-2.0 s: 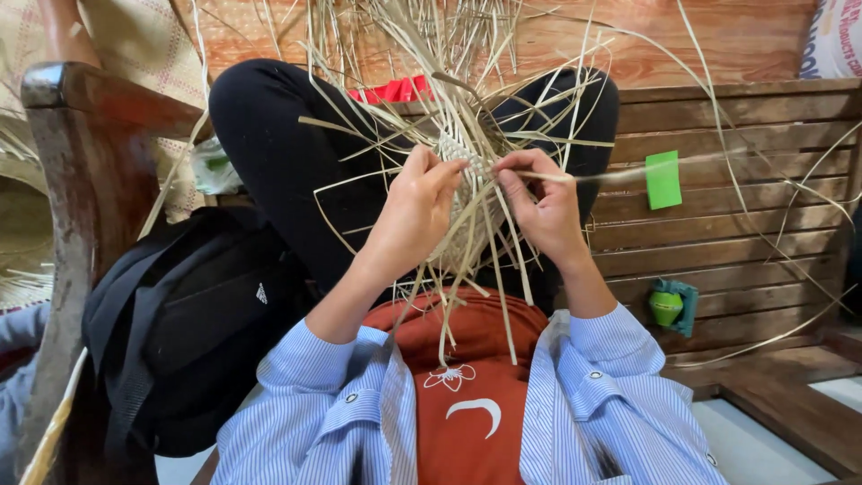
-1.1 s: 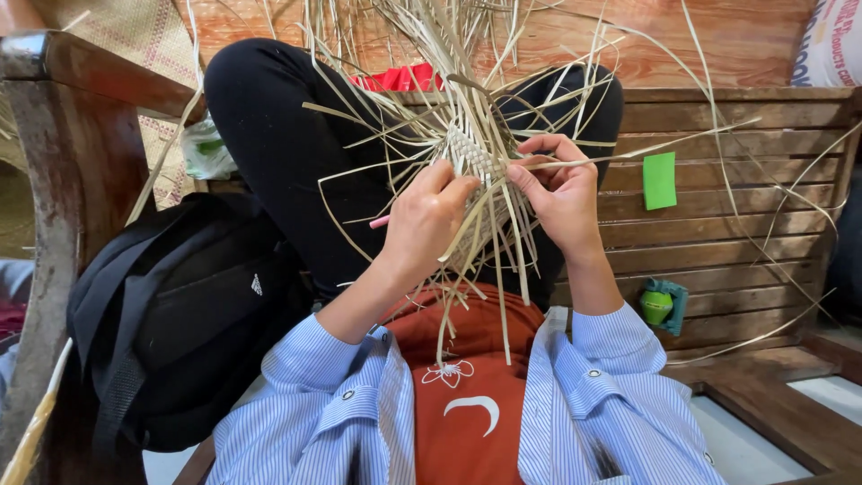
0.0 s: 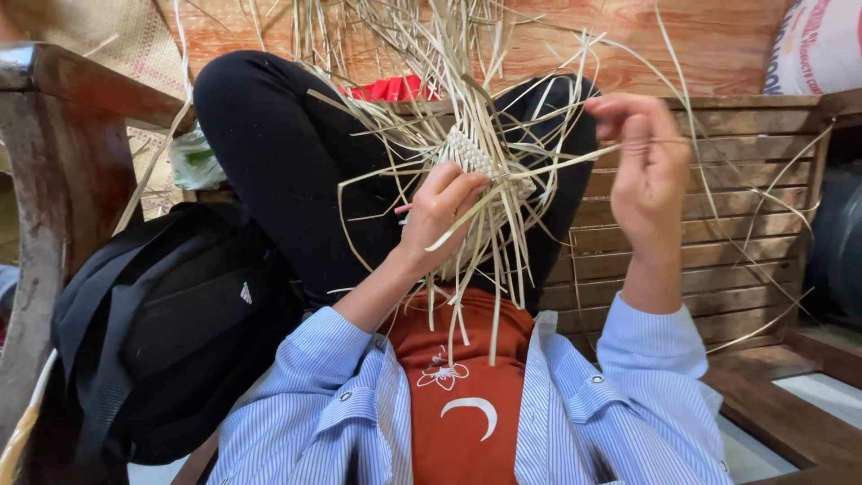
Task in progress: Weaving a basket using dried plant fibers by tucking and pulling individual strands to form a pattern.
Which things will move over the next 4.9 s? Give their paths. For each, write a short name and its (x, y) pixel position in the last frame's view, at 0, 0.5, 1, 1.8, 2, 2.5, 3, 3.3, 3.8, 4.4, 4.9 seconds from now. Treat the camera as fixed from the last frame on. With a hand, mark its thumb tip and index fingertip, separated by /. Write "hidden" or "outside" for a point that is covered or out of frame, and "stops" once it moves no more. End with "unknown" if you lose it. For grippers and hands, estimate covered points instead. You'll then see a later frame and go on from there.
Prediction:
partly woven straw basket: (478, 189) (474, 186) (463, 182) (461, 183) (462, 183) (464, 185) (465, 187) (471, 189) (453, 197) (449, 207) (462, 207)
small pink tool: (403, 207) (408, 208) (403, 210) (400, 212) (402, 213) (401, 217) (401, 224) (389, 208) hidden hidden (389, 162)
left hand: (482, 182)/(486, 183) (487, 193)/(495, 187) (479, 199)/(499, 182) (470, 200)/(497, 182) (472, 199)/(498, 184) (474, 201)/(492, 192) (479, 193)/(483, 192) (465, 193)/(471, 190) (485, 160)/(477, 161) (483, 168)/(482, 179) (498, 169)/(521, 141)
right hand: (642, 109)/(596, 115) (526, 172)/(529, 175) (523, 179)/(522, 179) (522, 182)/(522, 182) (524, 183)/(521, 183) (521, 183)/(522, 183) (516, 182)/(520, 179) (511, 174)/(513, 172) (502, 172)/(503, 172) (511, 190)/(508, 190) (519, 174)/(549, 114)

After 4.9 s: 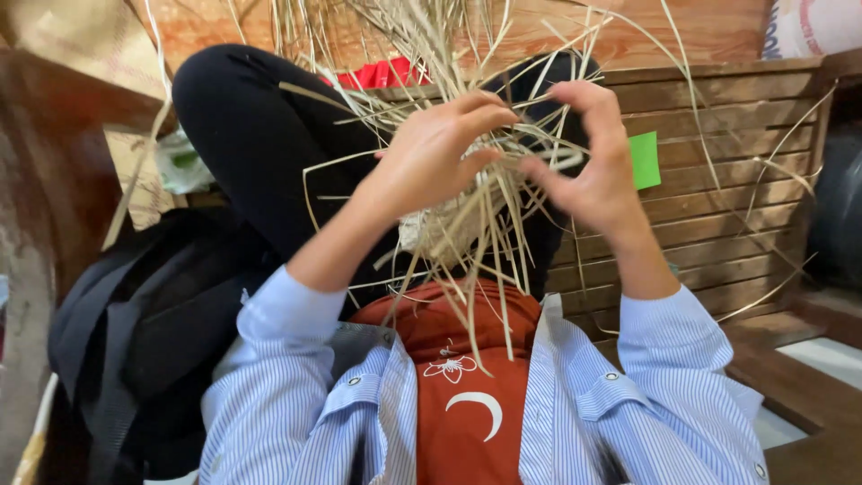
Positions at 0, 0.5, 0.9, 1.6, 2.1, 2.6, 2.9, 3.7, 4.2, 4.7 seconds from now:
partly woven straw basket: (461, 197) (471, 177) (463, 183) (462, 189) (454, 185) (448, 187) (447, 182) (454, 187) (450, 195) (469, 187)
small pink tool: (381, 154) (354, 206) (336, 241) (284, 301) hidden hidden hidden hidden hidden (368, 251)
left hand: (496, 154)/(519, 124) (482, 160)/(465, 160) (423, 206)/(413, 204) (355, 247)/(351, 250) (350, 248)/(346, 254) (339, 251)/(337, 257) (338, 249)/(334, 255) (359, 259)/(359, 268) (539, 337)/(532, 331) (464, 211)/(463, 213)
right hand: (519, 160)/(548, 93) (488, 161)/(501, 103) (494, 162)/(506, 132) (501, 159)/(503, 141) (495, 153)/(492, 149) (476, 190)/(478, 176) (461, 202)/(462, 198) (484, 199)/(484, 186) (479, 189)/(484, 185) (510, 187)/(524, 173)

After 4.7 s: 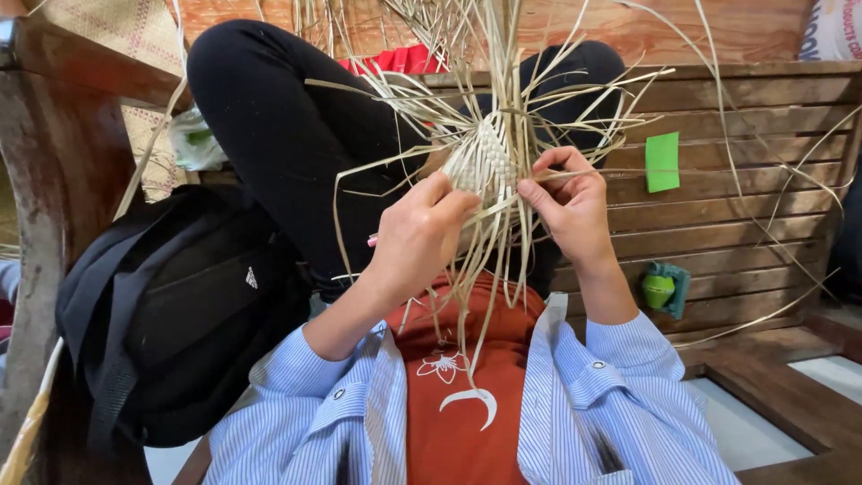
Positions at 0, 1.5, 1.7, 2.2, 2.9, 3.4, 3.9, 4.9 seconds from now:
partly woven straw basket: (478, 182) (501, 171) (506, 171) (509, 173) (505, 170) (502, 169) (498, 167) (466, 192)
small pink tool: (373, 240) (414, 203) (423, 203) (445, 204) (439, 206) (435, 205) (430, 206) hidden
left hand: (472, 206)/(470, 207) (510, 186)/(512, 184) (526, 192)/(525, 191) (542, 196)/(536, 199) (522, 198)/(534, 199) (516, 202)/(535, 200) (510, 199)/(527, 200) (512, 158)/(513, 149)
right hand: (520, 184)/(536, 170) (658, 148)/(626, 129) (609, 230)/(570, 213) (565, 201)/(568, 197) (565, 204)/(565, 204) (562, 205)/(562, 206) (555, 200)/(555, 198) (525, 176)/(534, 171)

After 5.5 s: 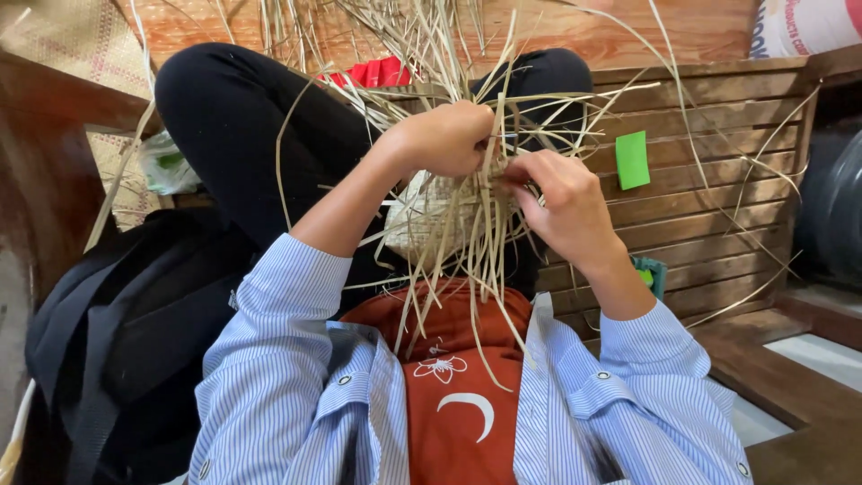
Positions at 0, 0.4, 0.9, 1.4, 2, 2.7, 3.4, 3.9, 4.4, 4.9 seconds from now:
partly woven straw basket: (444, 199) (446, 201) (461, 186) (461, 190) (465, 191) (485, 190) (489, 193) (473, 192) (481, 197) (484, 199)
small pink tool: hidden (388, 147) (363, 220) (328, 214) (267, 288) hidden hidden hidden hidden (393, 159)
left hand: (478, 160)/(477, 153) (478, 164)/(476, 152) (461, 195)/(464, 181) (416, 211)/(415, 207) (348, 239)/(344, 237) (477, 207)/(460, 196) (462, 208)/(463, 206) (457, 208)/(457, 204) (520, 184)/(500, 178) (490, 184)/(490, 189)
right hand: (505, 186)/(508, 174) (485, 177)/(509, 136) (483, 193)/(500, 131) (488, 193)/(498, 150) (493, 195)/(491, 171) (513, 185)/(515, 174) (508, 190)/(511, 181) (505, 189)/(501, 163) (503, 191)/(502, 176) (500, 184)/(498, 183)

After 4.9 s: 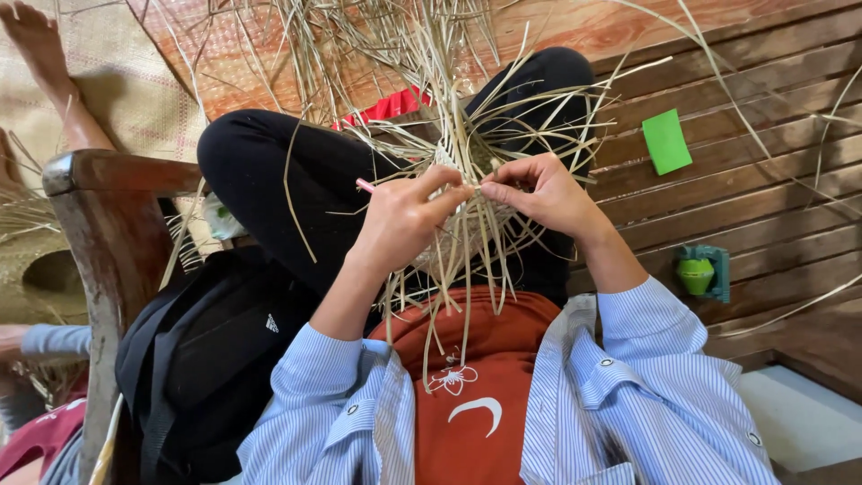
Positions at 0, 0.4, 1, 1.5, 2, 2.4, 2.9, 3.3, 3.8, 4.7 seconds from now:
partly woven straw basket: (461, 209) (448, 212) (448, 220) (450, 223) (441, 224) (434, 209) (438, 207) (438, 206) (439, 205) (448, 199)
small pink tool: (365, 186) (354, 193) hidden hidden (332, 189) (342, 211) (352, 234) (351, 251) (356, 256) (369, 234)
left hand: (460, 195)/(462, 199) (453, 201)/(454, 193) (428, 200)/(432, 190) (448, 186)/(450, 175) (429, 198)/(436, 199) (399, 177)/(393, 182) (426, 196)/(430, 174) (423, 195)/(431, 192) (428, 195)/(436, 192) (449, 184)/(453, 181)
right hand: (477, 192)/(476, 192) (471, 210)/(470, 191) (462, 152)/(460, 170) (457, 189)/(456, 182) (455, 180)/(454, 180) (455, 173)/(453, 173) (461, 180)/(456, 176) (459, 178)/(452, 175) (461, 180)/(456, 177) (463, 160)/(465, 155)

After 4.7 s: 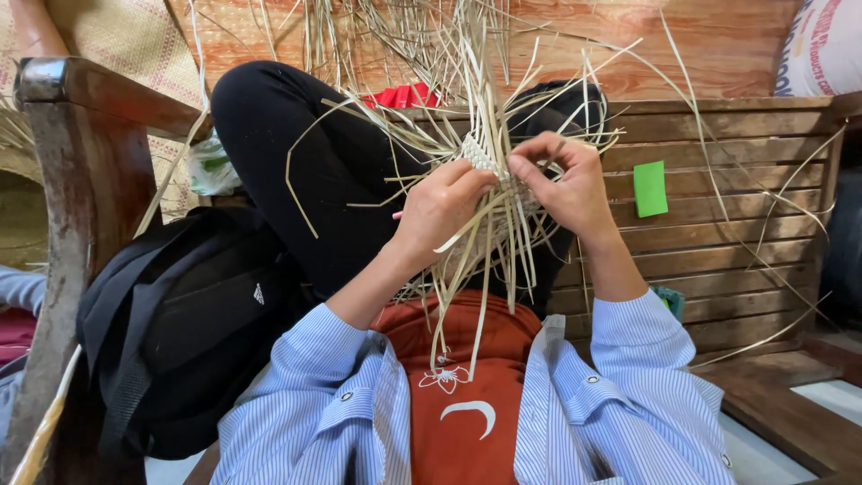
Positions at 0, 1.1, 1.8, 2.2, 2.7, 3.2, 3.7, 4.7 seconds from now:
partly woven straw basket: (485, 197) (490, 197) (494, 198) (493, 199) (486, 201) (486, 199) (481, 201) (464, 206)
left hand: (490, 182)/(493, 180) (503, 182)/(509, 182) (503, 186)/(512, 187) (495, 199)/(515, 187) (488, 186)/(495, 181) (490, 194)/(484, 195) (481, 192)/(482, 200) (413, 208)/(406, 211)
right hand: (508, 161)/(512, 157) (547, 167)/(540, 159) (546, 189)/(544, 183) (543, 193)/(539, 189) (520, 190)/(519, 182) (530, 184)/(533, 172) (499, 188)/(509, 166) (500, 190)/(514, 161)

